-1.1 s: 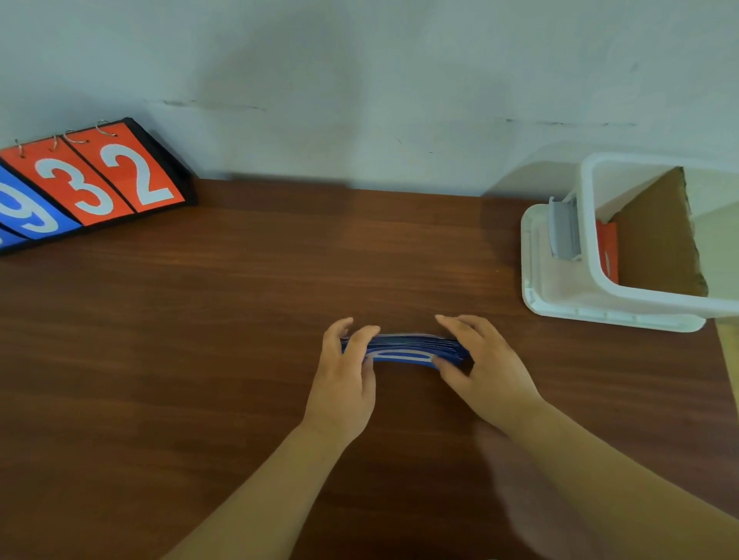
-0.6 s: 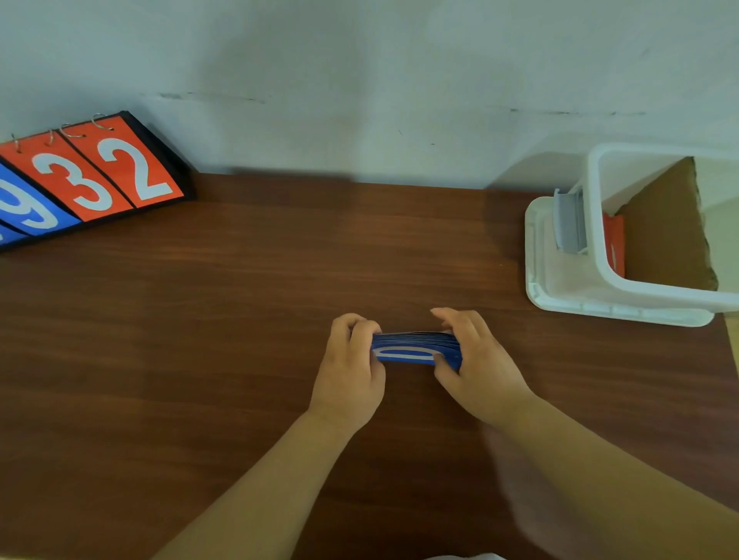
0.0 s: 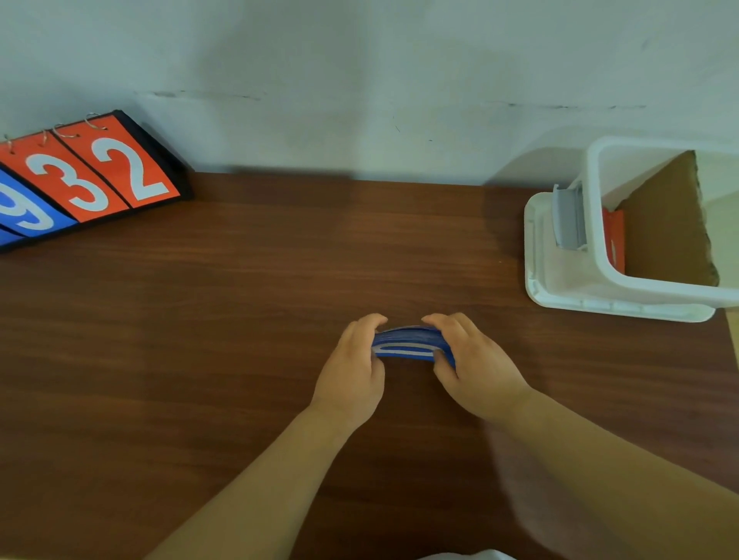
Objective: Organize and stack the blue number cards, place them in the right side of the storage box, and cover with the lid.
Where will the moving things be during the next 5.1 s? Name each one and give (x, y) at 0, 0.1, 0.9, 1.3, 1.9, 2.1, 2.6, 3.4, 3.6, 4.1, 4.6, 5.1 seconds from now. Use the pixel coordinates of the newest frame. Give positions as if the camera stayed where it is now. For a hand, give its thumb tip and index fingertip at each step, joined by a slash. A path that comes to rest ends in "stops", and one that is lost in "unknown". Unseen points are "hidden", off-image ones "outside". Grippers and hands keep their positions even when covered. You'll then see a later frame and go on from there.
stack of blue number cards: (411, 344) (412, 340) (504, 361) outside outside (729, 240) (721, 256) (668, 404) (648, 425) (635, 420) stops
white plastic storage box: (656, 226) (656, 226) (656, 226) (656, 226) (624, 235) (624, 239) (614, 236) (581, 370) (571, 385) (562, 426) stops
white box lid with gray handle: (605, 296) (605, 296) (605, 296) (605, 296) (605, 296) (605, 296) (605, 296) (605, 296) (605, 296) (616, 262) (596, 252) (643, 290)
left hand: (373, 348)/(383, 314) (375, 347)/(387, 318) (446, 340)/(474, 285) (662, 299)/(735, 240) (605, 244)/(610, 196) (606, 242)/(609, 195) (609, 235)/(610, 191) (582, 344)/(563, 289) (591, 346)/(565, 302) (578, 248)/(533, 233) (566, 192)/(519, 188) (581, 252)/(564, 247)
right hand: (435, 349)/(426, 315) (437, 343)/(427, 315) (533, 372)/(541, 337) outside outside outside outside outside outside (732, 282)/(734, 269) outside/(738, 227) outside

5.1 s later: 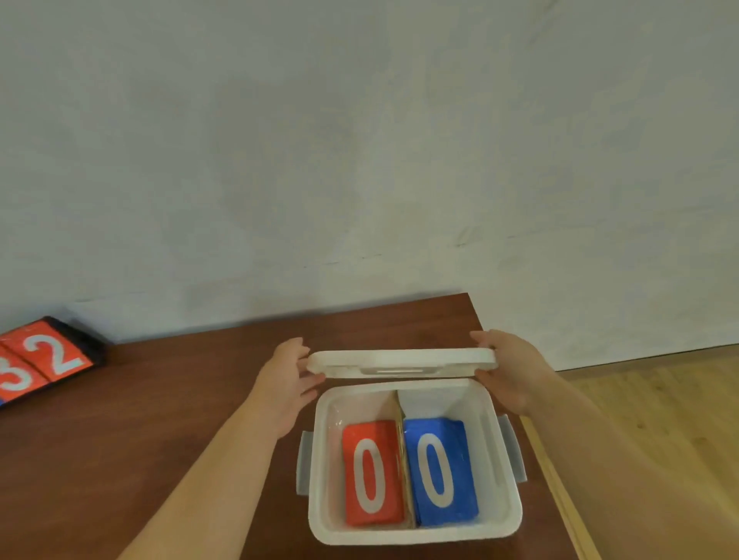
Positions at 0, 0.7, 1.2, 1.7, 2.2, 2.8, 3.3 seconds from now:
white box lid with gray handle: (401, 363) (410, 488) (417, 481) (429, 479) (432, 482) (406, 481) (395, 479)
left hand: (305, 346)/(312, 345) (363, 483)/(331, 429) (437, 495)/(416, 416) (440, 507)/(425, 435) (446, 513)/(425, 439) (331, 467)/(288, 441) (317, 466)/(302, 431)
right hand: (480, 359)/(471, 342) (486, 464)/(478, 416) (484, 464)/(527, 418) (497, 462)/(511, 415) (497, 459)/(503, 412) (381, 469)/(393, 405) (382, 468)/(391, 406)

